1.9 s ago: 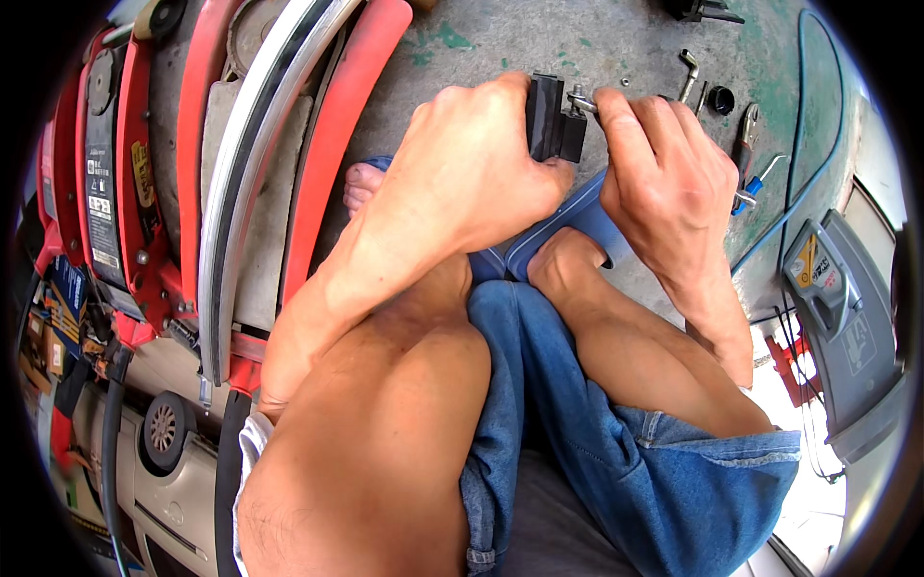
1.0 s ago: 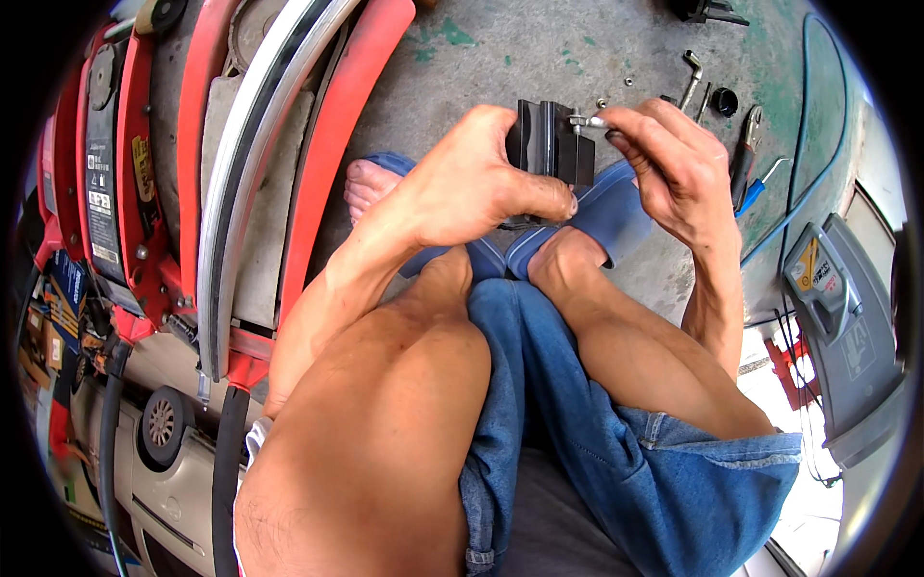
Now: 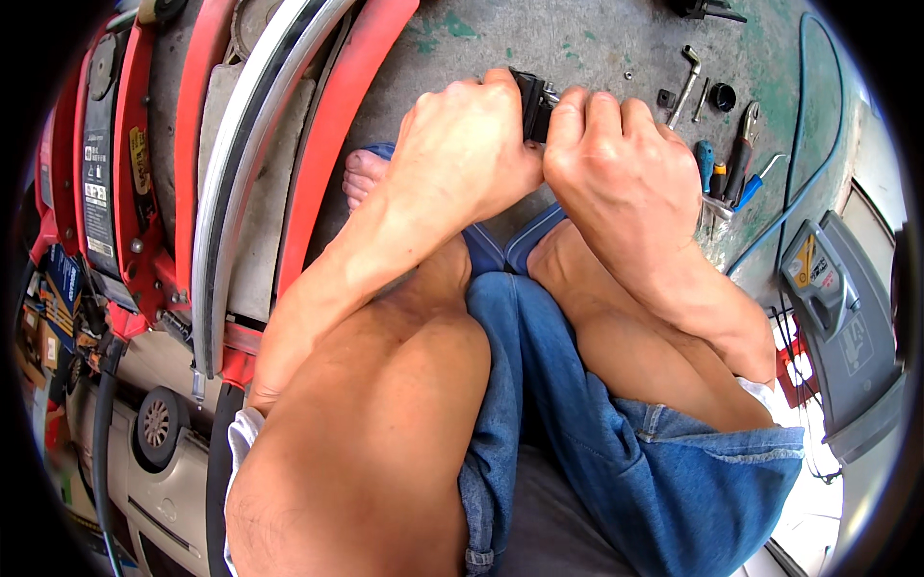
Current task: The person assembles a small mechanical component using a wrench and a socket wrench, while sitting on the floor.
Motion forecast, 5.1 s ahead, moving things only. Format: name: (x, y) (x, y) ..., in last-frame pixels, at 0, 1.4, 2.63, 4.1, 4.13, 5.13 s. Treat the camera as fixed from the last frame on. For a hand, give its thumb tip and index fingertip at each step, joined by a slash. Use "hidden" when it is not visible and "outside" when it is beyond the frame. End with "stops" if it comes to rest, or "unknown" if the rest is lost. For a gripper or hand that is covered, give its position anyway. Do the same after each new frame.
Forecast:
black block component with bolt: (531, 108) (537, 113) (533, 122) (556, 129) (555, 129) (546, 120)
small silver wrench: (554, 98) (601, 98) (584, 108) (601, 102) stops
left hand: (513, 137)/(489, 114) (550, 156)/(530, 127) (531, 169)/(518, 138) (563, 185)/(545, 148) (563, 186)/(544, 148) (552, 169)/(532, 133)
right hand: (592, 139)/(597, 117) (624, 112)/(615, 92) (599, 116)/(593, 101) (602, 117)/(604, 98) (603, 116)/(605, 97) (627, 123)/(619, 97)

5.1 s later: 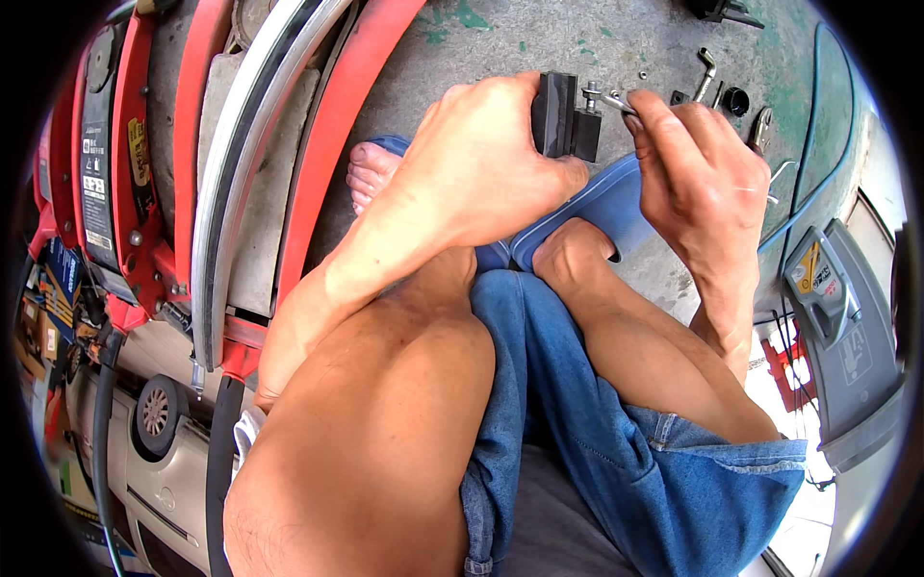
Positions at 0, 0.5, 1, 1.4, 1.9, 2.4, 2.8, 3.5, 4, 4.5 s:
black block component with bolt: (562, 118) (560, 105) (557, 102) (558, 100) (552, 94) (563, 122) (571, 131) (562, 116) (569, 142) (564, 138)
small silver wrench: (618, 104) (604, 93) (596, 88) (596, 88) (577, 82) (608, 101) (616, 111) (610, 98) (618, 121) (625, 119)
left hand: (566, 169)/(546, 131) (548, 140)/(520, 109) (546, 133)/(521, 111) (548, 135)/(518, 108) (539, 124)/(510, 102) (570, 191)/(553, 165) (589, 197)/(573, 179) (563, 163)/(546, 129) (568, 209)/(573, 168) (577, 200)/(571, 161)
right hand: (644, 125)/(638, 99) (641, 135)/(637, 94) (634, 132)/(637, 106) (634, 133)/(636, 108) (622, 126)/(616, 92) (605, 111)/(610, 95) (611, 120)/(613, 100) (642, 125)/(629, 95) (620, 127)/(620, 110) (633, 131)/(631, 109)

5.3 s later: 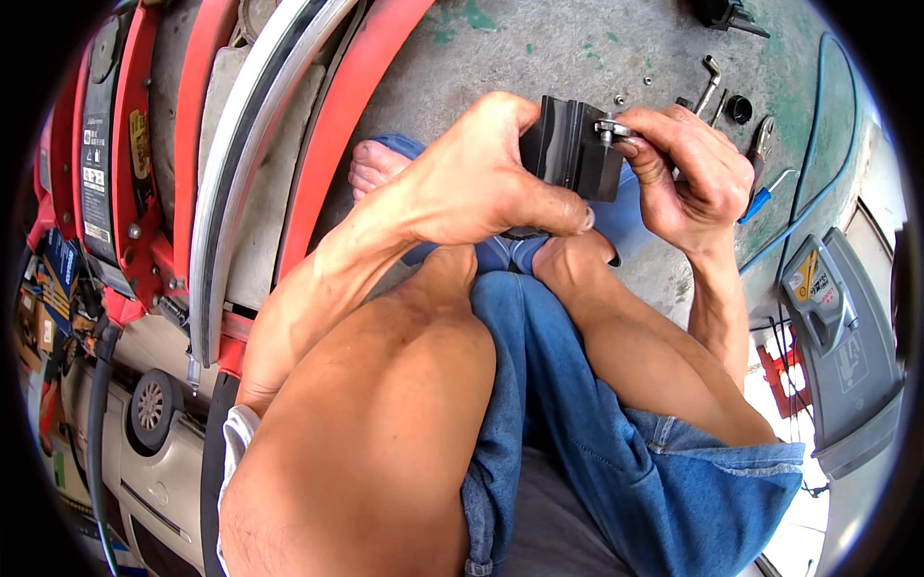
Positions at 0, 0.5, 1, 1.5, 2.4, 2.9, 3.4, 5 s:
small silver wrench: (619, 130) (651, 135) (620, 128) (623, 138) (624, 131) (627, 136) (630, 133) (616, 125)
left hand: (572, 213)/(557, 185) (585, 224)/(589, 176) (570, 200)/(562, 163) (564, 208)/(569, 169) (570, 197)/(560, 160) (581, 228)/(590, 185) (569, 204)/(567, 169) (563, 188)/(551, 151)
right hand: (614, 138)/(618, 122) (644, 140)/(646, 122) (647, 153)/(638, 119) (645, 159)/(636, 125) (648, 154)/(638, 122) (625, 143)/(628, 126) (650, 151)/(637, 119) (649, 151)/(636, 122)

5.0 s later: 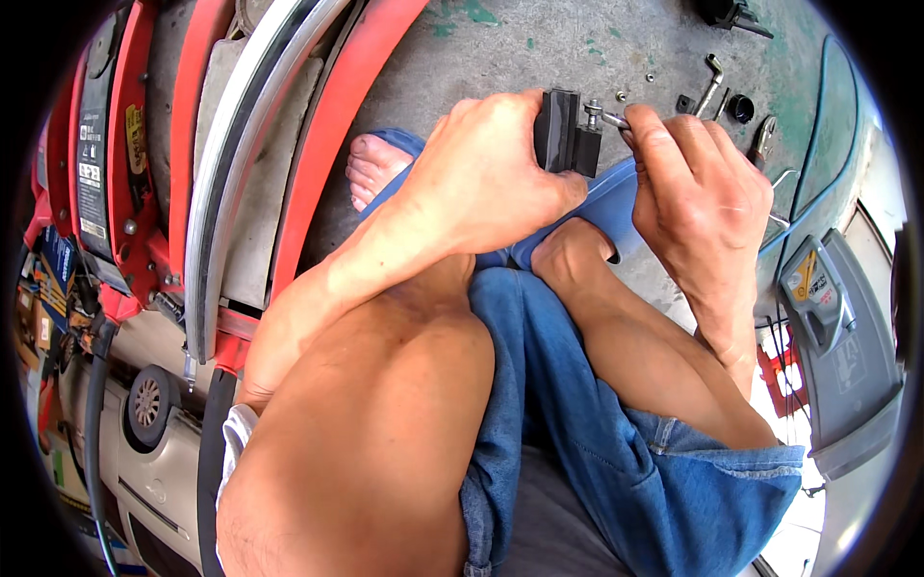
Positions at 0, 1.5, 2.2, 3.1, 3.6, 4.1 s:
black block component with bolt: (564, 136) (569, 138) (579, 130) (581, 146) (579, 131) (574, 110)
small silver wrench: (616, 121) (613, 113) (634, 112) (637, 132) (651, 117) (615, 94)
left hand: (562, 185)/(550, 147) (582, 213)/(583, 177) (573, 189)/(564, 147) (581, 224)/(587, 171) (575, 193)/(571, 154) (563, 150)/(547, 107)
right hand: (650, 148)/(636, 119) (618, 123)/(617, 107) (649, 131)/(642, 105) (630, 135)/(637, 115) (651, 132)/(653, 104) (662, 144)/(640, 92)

